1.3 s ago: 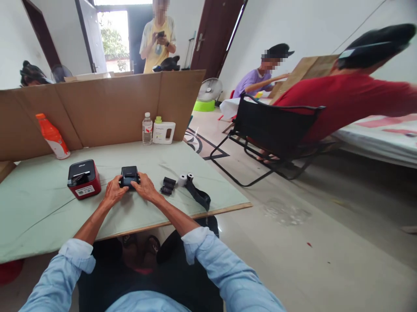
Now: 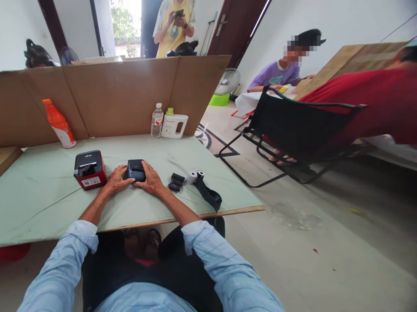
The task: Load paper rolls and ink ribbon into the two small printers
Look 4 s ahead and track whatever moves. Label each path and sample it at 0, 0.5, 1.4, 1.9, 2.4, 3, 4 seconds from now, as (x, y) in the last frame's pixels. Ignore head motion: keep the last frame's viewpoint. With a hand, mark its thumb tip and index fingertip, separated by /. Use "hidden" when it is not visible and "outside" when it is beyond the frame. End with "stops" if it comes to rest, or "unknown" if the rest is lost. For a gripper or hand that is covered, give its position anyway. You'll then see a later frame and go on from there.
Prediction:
left hand: (133, 180)/(131, 169) (130, 175)/(131, 170) (128, 168)/(130, 162) (129, 171)/(131, 162) (130, 171)/(132, 161) (128, 169)/(135, 160) (133, 162)/(136, 157)

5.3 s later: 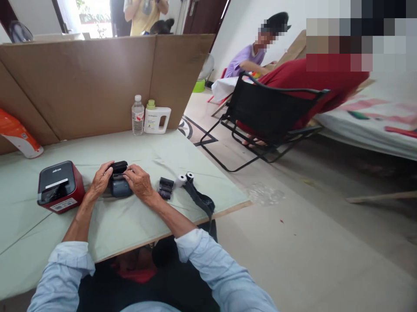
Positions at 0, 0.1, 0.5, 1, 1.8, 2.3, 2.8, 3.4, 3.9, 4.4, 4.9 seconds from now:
small white roll with short black tail: hidden hidden (142, 168) (163, 169) (157, 175) stops
small dark purple printed roll: (166, 188) (166, 188) (166, 188) (166, 188) (161, 190) (151, 191) (140, 193) (138, 187) (135, 181) (122, 181) (120, 182)
left hand: (112, 168)/(114, 162) (112, 168)/(115, 163) (112, 168)/(115, 163) (112, 168)/(115, 162) (113, 170)/(115, 163) (116, 180)/(117, 167) (120, 186)/(127, 170) (127, 190)/(129, 183) (115, 177)/(118, 167) (115, 170)/(117, 165) (114, 169)/(117, 164)
right hand: (124, 175)/(121, 177) (125, 173)/(120, 176) (149, 162)/(147, 165) (167, 173)/(164, 171) (165, 189)/(161, 184) (152, 189)/(152, 180) (139, 189)/(137, 184) (136, 192)/(138, 195) (133, 181)/(136, 186) (130, 179)/(120, 179) (127, 180)/(120, 181)

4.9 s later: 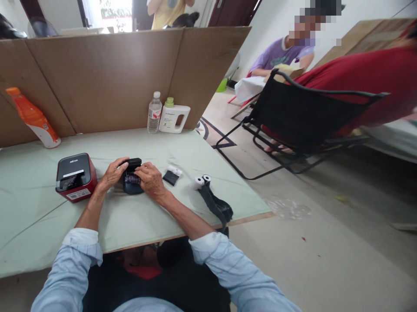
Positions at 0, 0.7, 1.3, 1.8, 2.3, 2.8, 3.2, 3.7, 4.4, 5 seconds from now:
small dark blue printer: (132, 178) (132, 178) (131, 177) (132, 178) (134, 178) (135, 177) (136, 176) (136, 177) (137, 178) (141, 175)
left hand: (128, 163)/(131, 159) (128, 167)/(131, 161) (127, 167)/(131, 161) (128, 171)/(131, 163) (128, 172)/(131, 164) (128, 173)/(130, 165) (128, 174)/(130, 165) (126, 170)/(127, 161) (129, 172)/(128, 164) (129, 193)/(131, 161)
right hand: (140, 175)/(132, 175) (136, 184)/(130, 178) (134, 181)/(131, 179) (135, 185)/(131, 177) (134, 185)/(138, 167) (132, 193)/(138, 166) (133, 193)/(137, 168) (133, 193)/(139, 166) (133, 193)/(137, 170) (132, 189)/(139, 164)

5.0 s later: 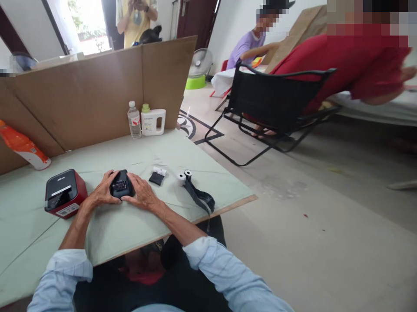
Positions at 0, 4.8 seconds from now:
small dark blue printer: (121, 185) (143, 169)
red and black printer: (66, 193) (63, 202)
left hand: (120, 203)/(118, 172) (68, 213)/(59, 199)

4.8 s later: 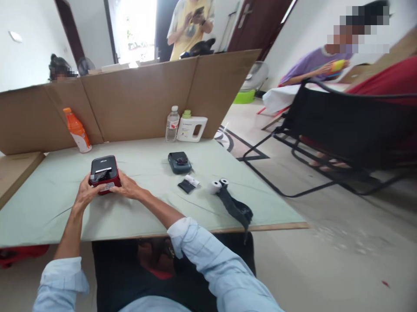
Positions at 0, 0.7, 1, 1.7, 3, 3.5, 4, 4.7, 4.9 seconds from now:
red and black printer: (104, 175) (152, 179) (151, 179) (151, 180) (149, 180) (154, 158) stops
white-cored roll with long black ribbon: hidden hidden hidden hidden (148, 178) (148, 164) (154, 153) (238, 163) (235, 172)
left hand: (107, 184)/(99, 173) (145, 191)/(140, 172) (140, 189)/(140, 179) (140, 189)/(140, 181) (132, 173)/(138, 158) (139, 171)/(142, 161) (152, 168)/(152, 165) (222, 158)/(229, 159) (221, 164)/(227, 166)

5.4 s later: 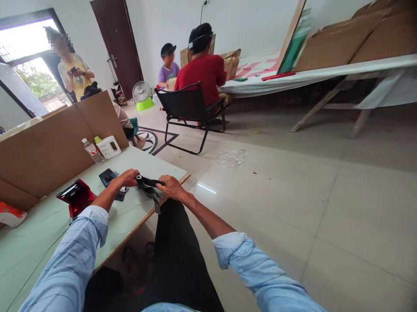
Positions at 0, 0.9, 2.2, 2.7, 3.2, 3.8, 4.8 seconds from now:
red and black printer: (78, 199) (78, 199) (78, 199) (78, 199) (78, 199) (85, 219) (84, 219)
white-cored roll with long black ribbon: (142, 179) (139, 181) (128, 191) stops
thick white roll with black strip: hidden hidden (80, 199) (87, 203) (92, 211) (95, 223) (98, 222)
left hand: (135, 184)/(140, 179) (127, 189)/(133, 189) unknown
right hand: (158, 184)/(159, 188) (156, 185)/(151, 177) (76, 200)/(85, 203) (82, 206)/(91, 207) (91, 207)/(86, 213) (97, 218)/(90, 220) (102, 220)/(96, 205)

